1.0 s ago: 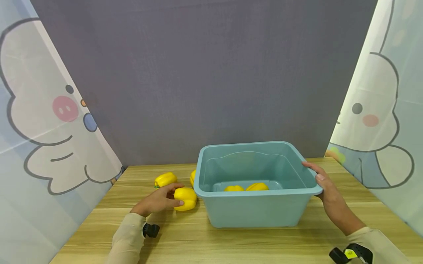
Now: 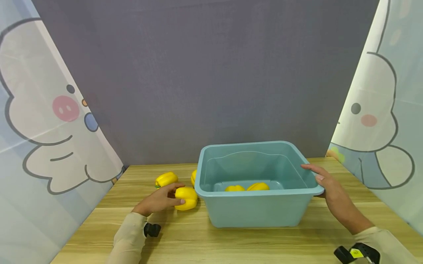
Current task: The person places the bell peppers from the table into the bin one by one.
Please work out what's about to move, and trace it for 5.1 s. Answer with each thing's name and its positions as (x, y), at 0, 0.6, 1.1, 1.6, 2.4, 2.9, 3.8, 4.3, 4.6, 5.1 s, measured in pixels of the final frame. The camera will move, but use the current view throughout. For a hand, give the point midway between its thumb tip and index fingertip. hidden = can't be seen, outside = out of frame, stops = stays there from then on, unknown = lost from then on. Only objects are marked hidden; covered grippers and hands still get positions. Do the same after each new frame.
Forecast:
yellow bell pepper: (186, 199) (186, 198) (186, 198) (186, 195) (183, 189) (182, 184) (181, 178) (178, 173) (179, 173) (178, 170)
left hand: (182, 196) (182, 194) (184, 195) (183, 192) (179, 184) (177, 180) (174, 174) (170, 169) stops

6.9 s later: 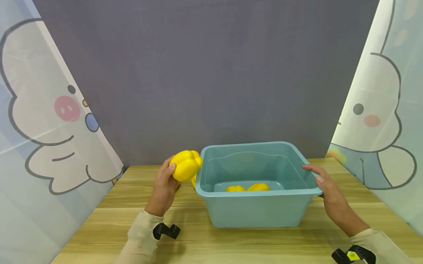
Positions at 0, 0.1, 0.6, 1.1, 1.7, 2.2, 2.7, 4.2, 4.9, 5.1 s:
yellow bell pepper: (186, 166) (186, 166) (189, 165) (194, 161) (200, 162) (204, 163) (208, 162) (217, 152) (228, 149) (231, 148)
left hand: (174, 162) (176, 162) (179, 161) (184, 157) (191, 156) (197, 156) (203, 155) (214, 143) (227, 140) (231, 139)

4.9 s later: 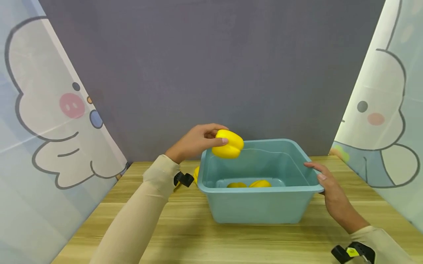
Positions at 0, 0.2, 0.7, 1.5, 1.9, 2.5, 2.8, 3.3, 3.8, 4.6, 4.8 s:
yellow bell pepper: (227, 144) (231, 144) (239, 142) (250, 152) (251, 159) (252, 160) (251, 162) (238, 186) stops
left hand: (229, 137) (233, 136) (240, 134) (252, 146) (252, 152) (253, 154) (252, 157) (250, 154) (250, 148) (245, 141) (244, 141)

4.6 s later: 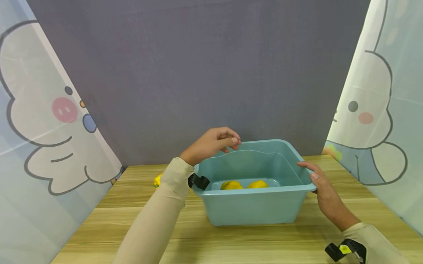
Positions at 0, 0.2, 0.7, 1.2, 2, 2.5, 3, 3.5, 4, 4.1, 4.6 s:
left hand: (239, 142) (238, 141) (230, 141) (212, 148) (192, 158) (185, 161) (179, 164) (177, 167) (170, 169) (169, 169) (163, 168)

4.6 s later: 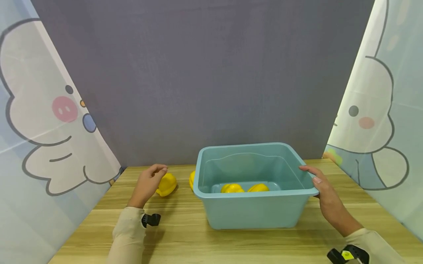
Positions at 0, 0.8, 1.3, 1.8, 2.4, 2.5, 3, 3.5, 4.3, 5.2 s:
left hand: (163, 170) (160, 176) (160, 180) (161, 182) (161, 183) (161, 183) (161, 184) (160, 183) (159, 182) (159, 177)

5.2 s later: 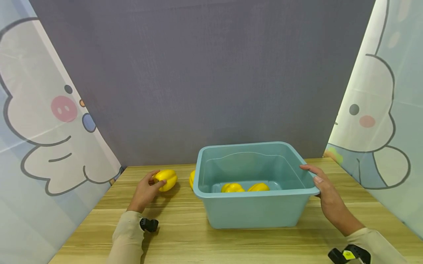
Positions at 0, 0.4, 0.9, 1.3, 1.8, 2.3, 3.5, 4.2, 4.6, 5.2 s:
yellow bell pepper: (165, 180) (165, 178) (167, 177) (168, 175) (171, 172) (173, 168) (180, 162) (183, 159) (185, 158) (190, 158)
left hand: (159, 177) (158, 175) (159, 173) (161, 171) (163, 167) (163, 164) (172, 157) (173, 154) (176, 153) (181, 153)

